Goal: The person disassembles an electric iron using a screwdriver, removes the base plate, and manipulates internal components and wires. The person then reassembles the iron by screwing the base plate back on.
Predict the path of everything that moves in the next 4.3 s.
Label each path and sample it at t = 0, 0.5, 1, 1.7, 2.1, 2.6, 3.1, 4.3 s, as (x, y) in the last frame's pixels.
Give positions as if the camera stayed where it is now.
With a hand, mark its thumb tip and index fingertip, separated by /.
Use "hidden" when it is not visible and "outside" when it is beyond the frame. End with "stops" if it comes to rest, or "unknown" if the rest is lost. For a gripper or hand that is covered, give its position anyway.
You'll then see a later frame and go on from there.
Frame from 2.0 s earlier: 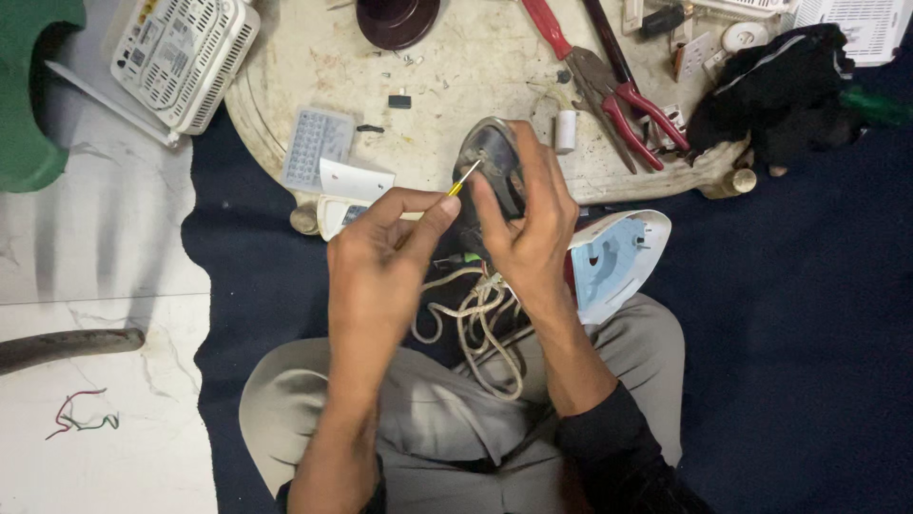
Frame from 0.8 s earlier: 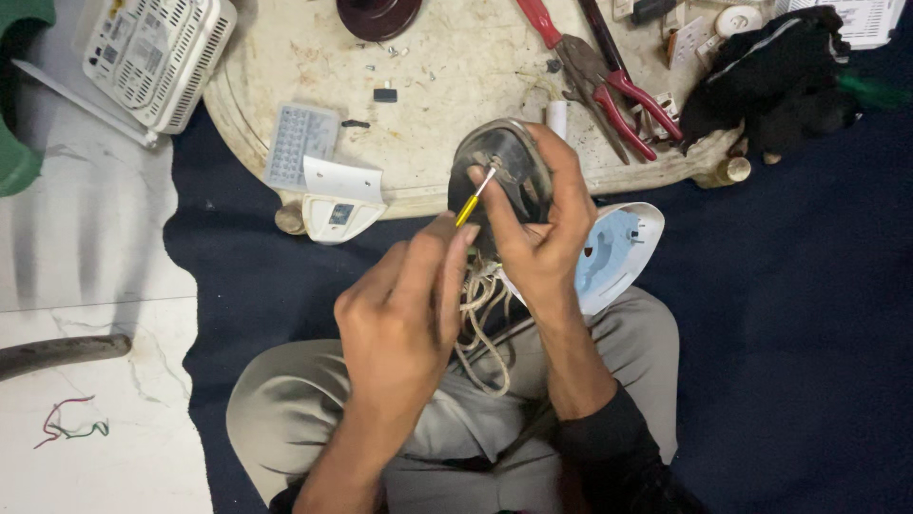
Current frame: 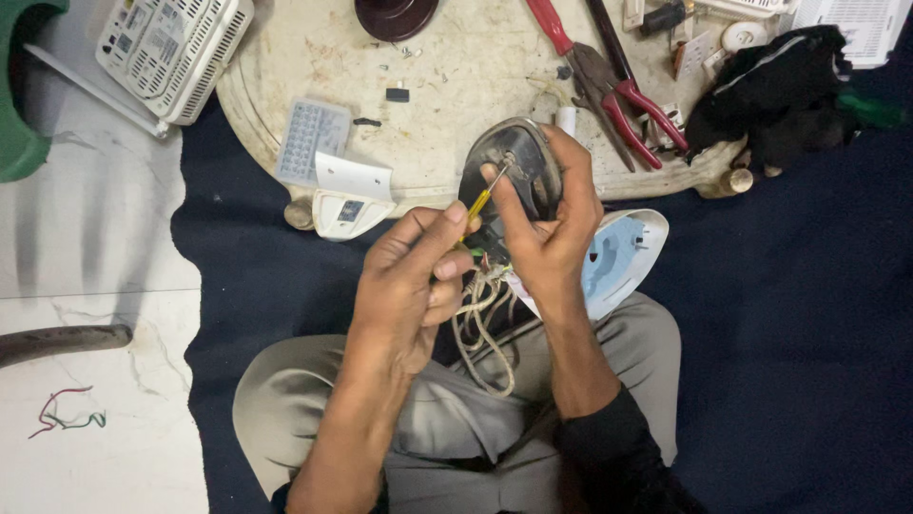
small yellow screwdriver: (472, 211) (469, 215) (482, 202) (475, 215) (495, 240) (498, 248) (467, 247) (476, 217)
left hand: (454, 212)/(462, 231) (474, 226)/(451, 215) (486, 228)/(467, 217) (478, 232)/(468, 225) (473, 253)/(484, 253) (485, 264)/(489, 255) (487, 263)/(476, 238) (468, 252)/(470, 212)
right hand: (499, 175)/(539, 129) (495, 178)/(535, 120) (496, 174)/(533, 128) (507, 178)/(552, 140) (511, 177)/(558, 135) (513, 180)/(560, 138) (511, 180)/(557, 140) (517, 183)/(557, 145)

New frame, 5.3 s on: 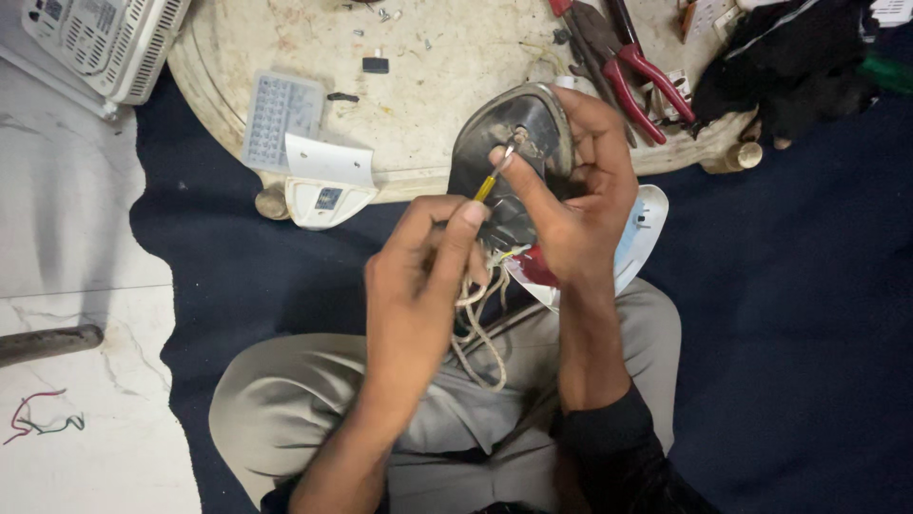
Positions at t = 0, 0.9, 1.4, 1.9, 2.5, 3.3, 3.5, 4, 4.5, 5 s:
small yellow screwdriver: (481, 196) (445, 208) (446, 181) (415, 169) (413, 183) (422, 186) (412, 183) (410, 190) (403, 183) (412, 182)
gray iron base plate: (505, 170) (528, 172) (500, 161) (469, 158) (472, 164) (481, 144) (471, 138) (454, 134) (462, 144) (468, 154)
left hand: (472, 218)/(478, 221) (489, 209)/(453, 190) (530, 227)/(436, 153) (480, 179)/(419, 167) (451, 171)/(438, 174) (448, 170)/(432, 163) (437, 166)/(421, 159) (419, 161)/(412, 163) (426, 159)/(418, 167) (428, 173)/(434, 182)
right hand: (499, 156)/(551, 103) (571, 146)/(594, 87) (543, 130)/(552, 74) (504, 176)/(494, 142) (511, 222)/(521, 196) (545, 170)/(540, 157) (542, 174)/(523, 145) (548, 167)/(524, 129) (520, 186)/(521, 146) (521, 189)/(521, 155)

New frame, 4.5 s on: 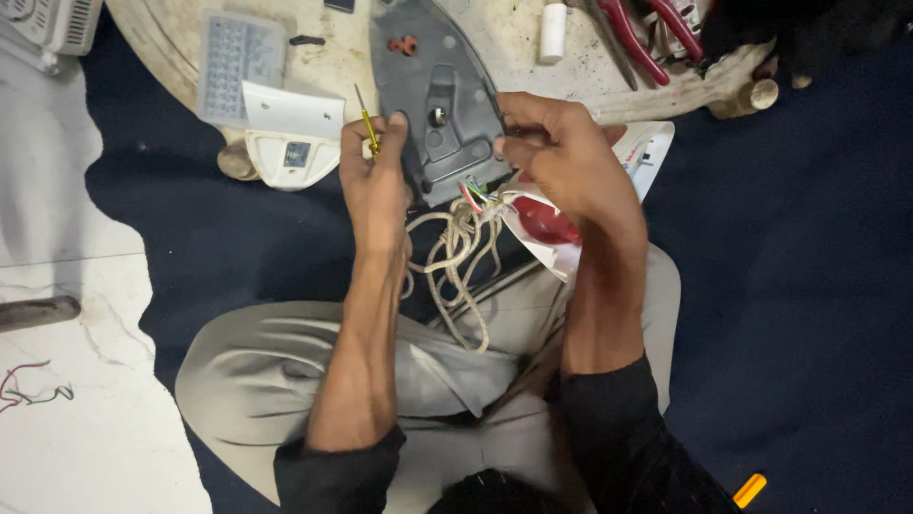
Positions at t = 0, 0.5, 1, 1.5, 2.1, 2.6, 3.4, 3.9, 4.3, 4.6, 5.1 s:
small yellow screwdriver: (374, 144) (387, 146) (471, 163) (457, 181) (459, 173) (462, 174) (459, 183) (455, 177) (460, 175) (456, 178) (464, 172)
gray iron base plate: (435, 100) (444, 113) (441, 112) (444, 119) (442, 108) stops
left hand: (397, 118)/(389, 127) (404, 136)/(412, 146) (454, 192)/(464, 153) (441, 204)/(452, 171) (447, 214)/(457, 165) (446, 211)/(456, 166) (468, 190)/(445, 182) (470, 189)/(439, 187) (468, 186)/(441, 182) (470, 182)/(440, 187) (458, 165)/(431, 189)
right hand: (499, 145)/(499, 102) (501, 149)/(500, 112) (514, 142)/(501, 118) (504, 143)/(497, 116) (501, 140)/(500, 114) (502, 144)/(503, 120) (500, 143)/(498, 125) (501, 143)/(500, 131) (499, 141)/(498, 128) (498, 139)/(497, 124) (510, 118)/(507, 110)

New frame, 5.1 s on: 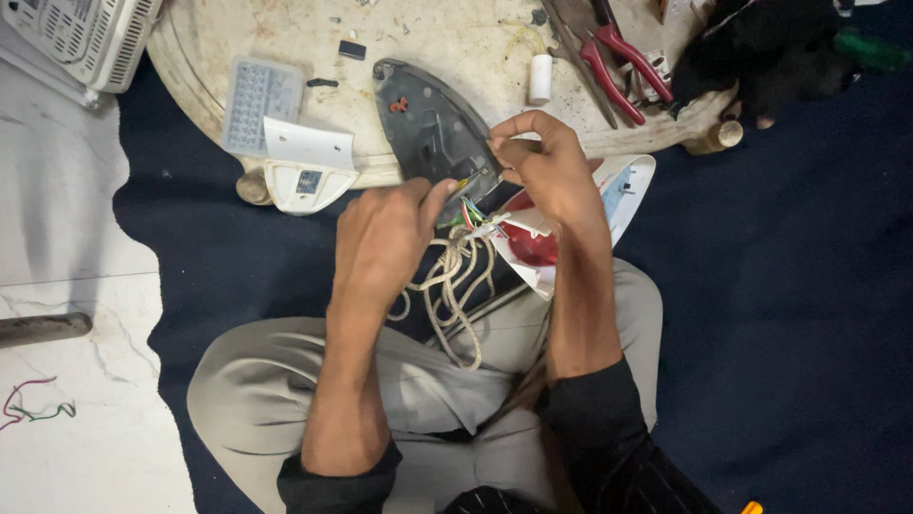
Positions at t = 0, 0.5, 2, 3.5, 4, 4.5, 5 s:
small yellow screwdriver: (456, 190) (453, 191) (451, 186) (460, 181) (465, 177) (451, 188) (391, 161)
gray iron base plate: (437, 137) (439, 139) (428, 132) (416, 134) (419, 142) (421, 149) (428, 150)
left hand: (451, 183)/(426, 205) (449, 190)/(431, 204) (451, 198)/(442, 179) (466, 194)/(446, 204) (463, 187)/(448, 186) (458, 185)/(459, 170) (416, 160)/(381, 148)
right hand: (499, 143)/(496, 136) (511, 118)/(491, 130) (482, 151)/(490, 134) (478, 151)/(485, 136) (487, 145)/(490, 133) (496, 135)/(504, 111) (474, 154)/(483, 138)

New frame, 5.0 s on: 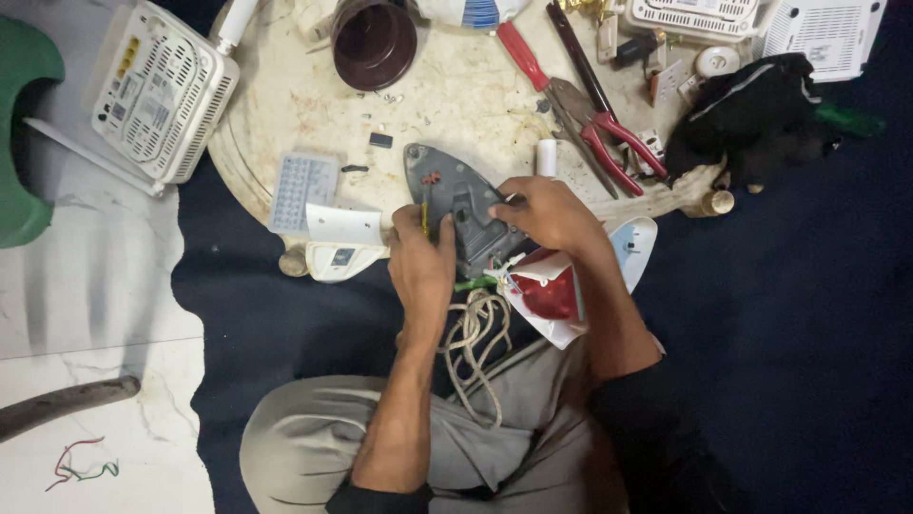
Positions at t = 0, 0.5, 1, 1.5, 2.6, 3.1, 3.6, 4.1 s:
small yellow screwdriver: (425, 221) (392, 202) (406, 175) (426, 189) (461, 157) (465, 195) (436, 193) (423, 177)
gray iron base plate: (461, 208) (460, 173) (469, 143) (472, 141) (486, 138) (486, 138) (489, 141) (513, 116)
white, red and blue iron body: (571, 283) (571, 283) (571, 283) (571, 283) (622, 99) (571, 111) (550, 122) (586, 104)
left hand: (446, 220)/(417, 211) (427, 184)/(403, 169) (443, 159)/(419, 137) (460, 183)/(434, 165) (498, 154)/(483, 151) (487, 203)/(468, 174) (482, 199)/(447, 193) (460, 156)/(442, 160)
right hand: (494, 214)/(502, 201) (493, 201)/(496, 178) (497, 186)/(501, 153) (493, 166)/(499, 145) (599, 152)/(727, 108) (578, 162)/(633, 89) (544, 175)/(587, 98) (611, 155)/(626, 104)

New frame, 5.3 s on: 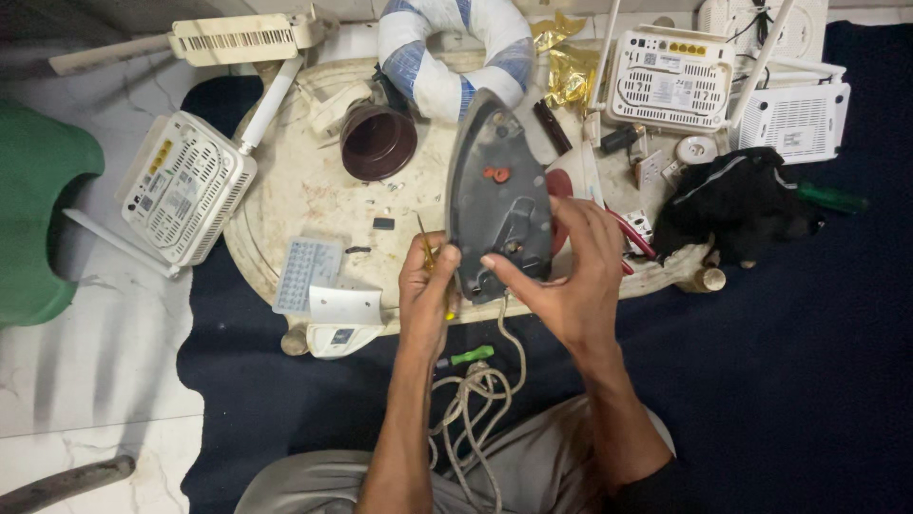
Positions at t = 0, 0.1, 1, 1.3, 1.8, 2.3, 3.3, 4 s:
small yellow screwdriver: (432, 266) (430, 261) (432, 268) (462, 244) (467, 217) (468, 205) (460, 205) (468, 262)
gray iron base plate: (499, 200) (497, 206) (543, 255) (533, 253) (490, 202) (468, 185) (479, 182) (525, 335)
left hand: (452, 247)/(455, 243) (448, 247)/(455, 241) (461, 254)/(455, 234) (468, 266)/(462, 230) (465, 246)/(460, 209) (464, 248)/(459, 213) (459, 246)/(454, 209) (450, 310)/(458, 260)
right hand: (493, 264)/(552, 202) (491, 263)/(551, 202) (521, 239)/(542, 184) (511, 229)/(534, 188) (486, 211)/(514, 157) (481, 212)/(506, 153) (474, 212)/(498, 157) (489, 255)/(515, 210)

